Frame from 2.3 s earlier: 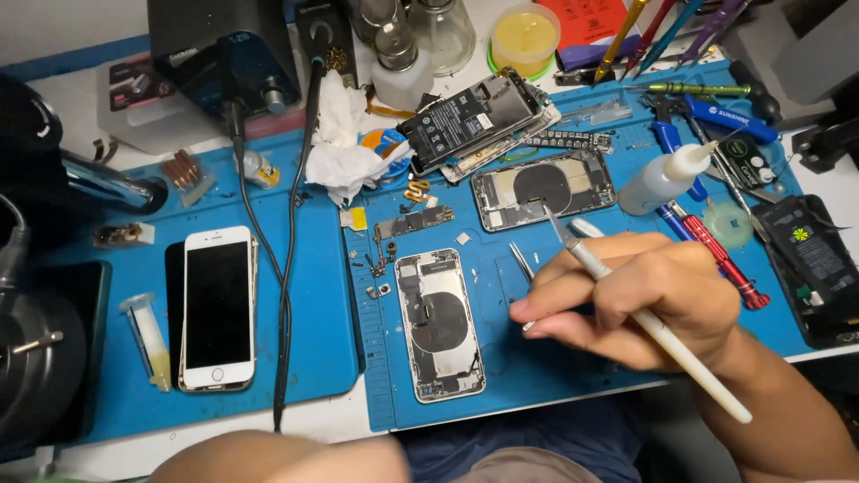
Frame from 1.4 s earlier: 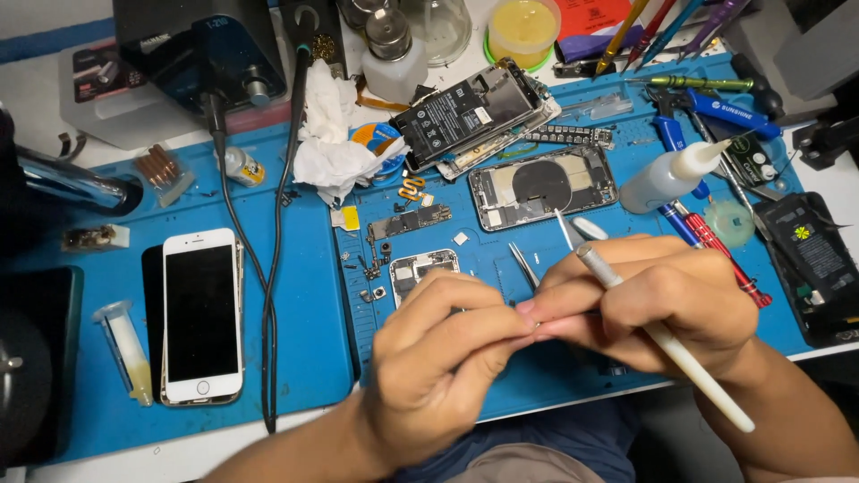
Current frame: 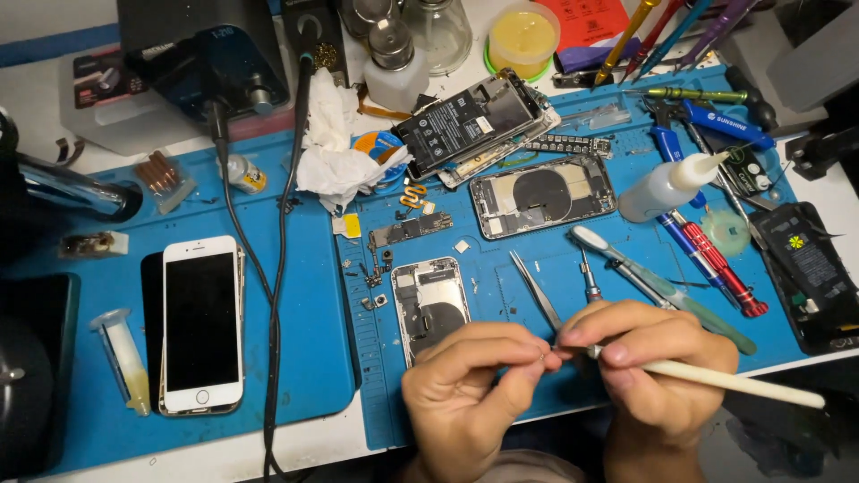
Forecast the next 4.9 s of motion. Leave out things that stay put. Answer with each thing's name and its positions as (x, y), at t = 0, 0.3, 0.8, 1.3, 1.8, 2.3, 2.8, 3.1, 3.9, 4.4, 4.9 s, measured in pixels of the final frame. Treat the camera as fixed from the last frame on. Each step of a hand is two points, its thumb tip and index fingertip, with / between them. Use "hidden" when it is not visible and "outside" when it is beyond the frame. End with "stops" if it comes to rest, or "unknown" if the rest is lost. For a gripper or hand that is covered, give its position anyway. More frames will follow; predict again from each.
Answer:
white-handled craft knife: (690, 373) (691, 363) (694, 291) (688, 293) (672, 258) (651, 288) (655, 291) (651, 288) (649, 289) (646, 284) (644, 279)
tiny metal phone component: (553, 349) (534, 362) hidden hidden hidden hidden (491, 298) (501, 301) (499, 299) hidden hidden
left hand: (535, 357)/(537, 355) (530, 358)/(526, 351) (520, 323)/(519, 318) (514, 319)/(513, 324) (487, 296)/(487, 298) (489, 297)/(488, 297) (491, 304)/(485, 292) (498, 309)/(493, 299) (496, 302)/(494, 295) (499, 308)/(496, 302) (502, 311)/(499, 303)
right hand: (610, 370)/(614, 356) (588, 369)/(606, 347) (586, 326)/(598, 305) (573, 319)/(583, 303) (556, 293)/(564, 284) (552, 315)/(556, 301) (546, 315)/(544, 295) (542, 314)/(541, 293) (537, 308)/(538, 292) stops

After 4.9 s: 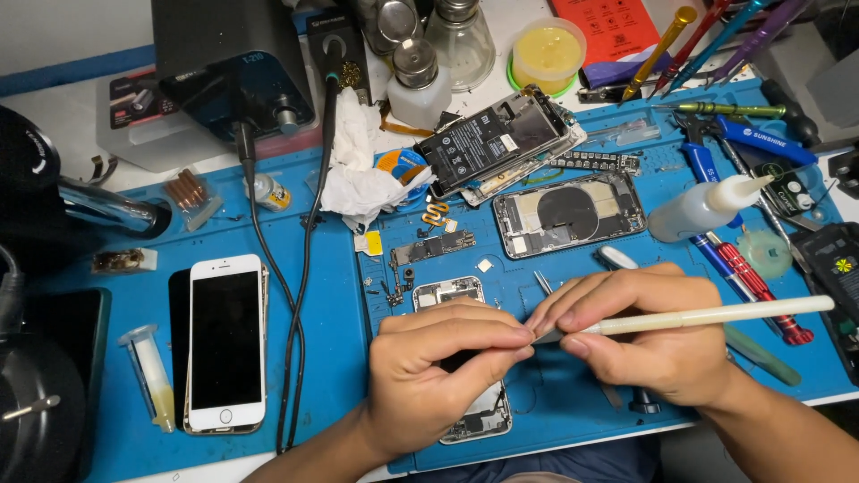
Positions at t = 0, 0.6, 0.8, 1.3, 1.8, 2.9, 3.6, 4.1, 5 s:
white-handled craft knife: (683, 318) (672, 313) (677, 319) (678, 329) (678, 340) (688, 329) (683, 333) (681, 357) (665, 367)
left hand: (529, 346)/(527, 339) (526, 344)/(522, 335) (525, 342)/(519, 333) (521, 339)/(516, 330) (517, 332)/(516, 326) (515, 331)/(516, 325) (517, 342)/(515, 326) (521, 349)/(514, 335) (516, 346)/(508, 334)
right hand: (565, 345)/(568, 328) (565, 338)/(568, 321) (570, 346)/(572, 325) (560, 345)/(565, 325) (553, 344)/(562, 327) (564, 335)/(572, 321) (569, 343)/(573, 326) (556, 358)/(565, 334) (550, 356)/(563, 335)

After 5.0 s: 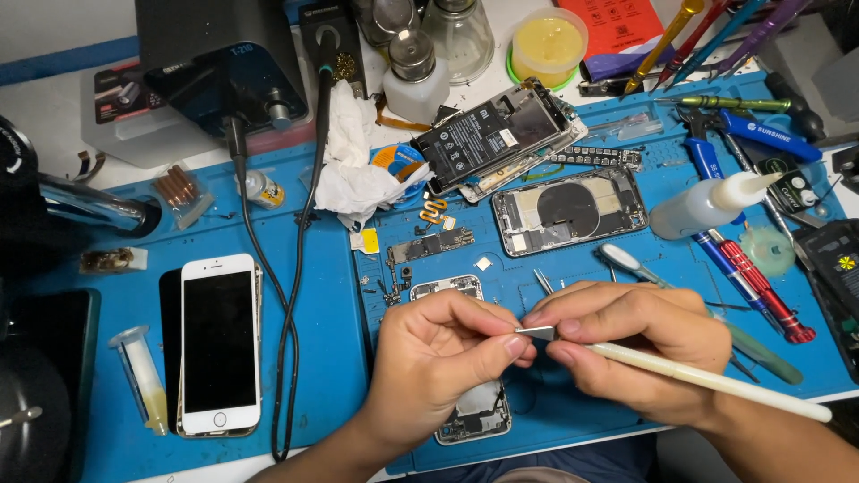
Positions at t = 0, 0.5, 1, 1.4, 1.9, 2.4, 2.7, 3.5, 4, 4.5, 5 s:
white-handled craft knife: (674, 370) (669, 373) (662, 381) (651, 393) (646, 400) (635, 407) (644, 406) (678, 355) (698, 336) (682, 345) (682, 349)
left hand: (519, 347)/(510, 335) (516, 345)/(504, 336) (514, 343)/(502, 334) (515, 343)/(506, 331) (516, 345)/(507, 333) (521, 345)/(513, 332) (519, 341)/(512, 330) (514, 334)/(520, 310) (513, 332)/(527, 307) (514, 348)/(501, 320) (511, 351)/(481, 327)
right hand: (554, 358)/(567, 337) (552, 356)/(565, 335) (550, 358)/(565, 342) (549, 363)/(567, 344) (546, 365)/(567, 353) (550, 367)/(570, 355) (548, 362)/(571, 347) (568, 328)/(582, 309) (590, 344)/(582, 334) (578, 364)/(575, 353) (581, 362)/(581, 354)

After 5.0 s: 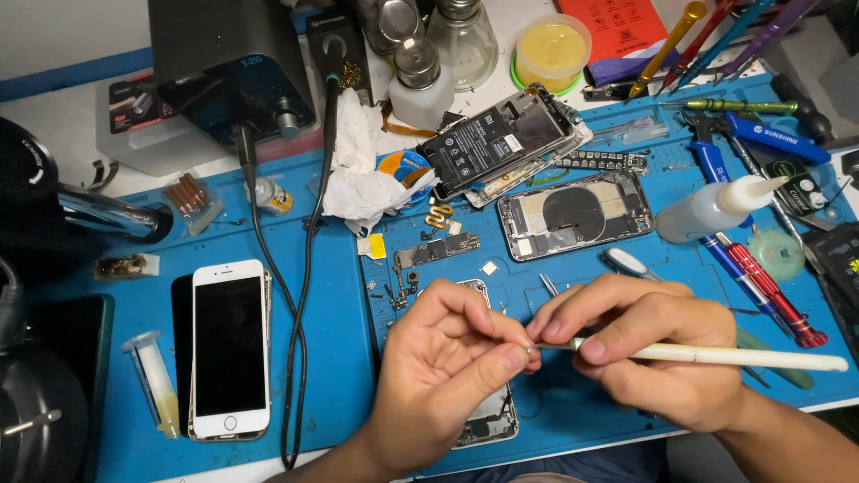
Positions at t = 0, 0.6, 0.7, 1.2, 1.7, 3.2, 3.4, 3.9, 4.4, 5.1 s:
left hand: (517, 355)/(487, 331) (517, 355)/(481, 335) (517, 356)/(482, 336) (523, 357)/(520, 330) (523, 356)/(518, 333) (523, 353)/(518, 326) (522, 352)/(506, 328) (521, 352)/(498, 329) (522, 355)/(499, 328) (520, 353)/(515, 321)

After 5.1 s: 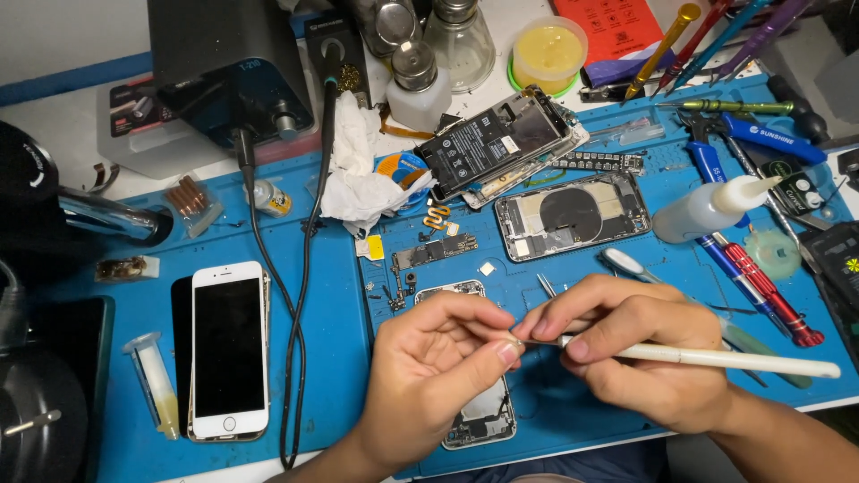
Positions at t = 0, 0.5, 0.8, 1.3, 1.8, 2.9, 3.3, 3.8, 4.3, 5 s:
white-handled craft knife: (680, 356) (676, 356) (674, 354) (679, 354) (681, 357) (692, 354) (689, 356) (690, 353) (690, 350) (659, 353)
left hand: (515, 352)/(510, 321) (515, 348)/(524, 324) (515, 352)/(503, 315) (516, 353)/(502, 316) (516, 351)/(499, 315) (521, 353)/(520, 320) (521, 355)/(520, 319) (525, 349)/(527, 329) (522, 351)/(529, 341) (529, 358)/(496, 301)
right hand: (578, 366)/(576, 360) (568, 360)/(574, 355) (570, 367)/(570, 361) (569, 363)/(572, 357) (575, 368)/(576, 362) (585, 362)/(582, 362) (583, 367)/(584, 367) (583, 362)/(585, 363) (577, 360)/(582, 363) (565, 337)/(554, 321)

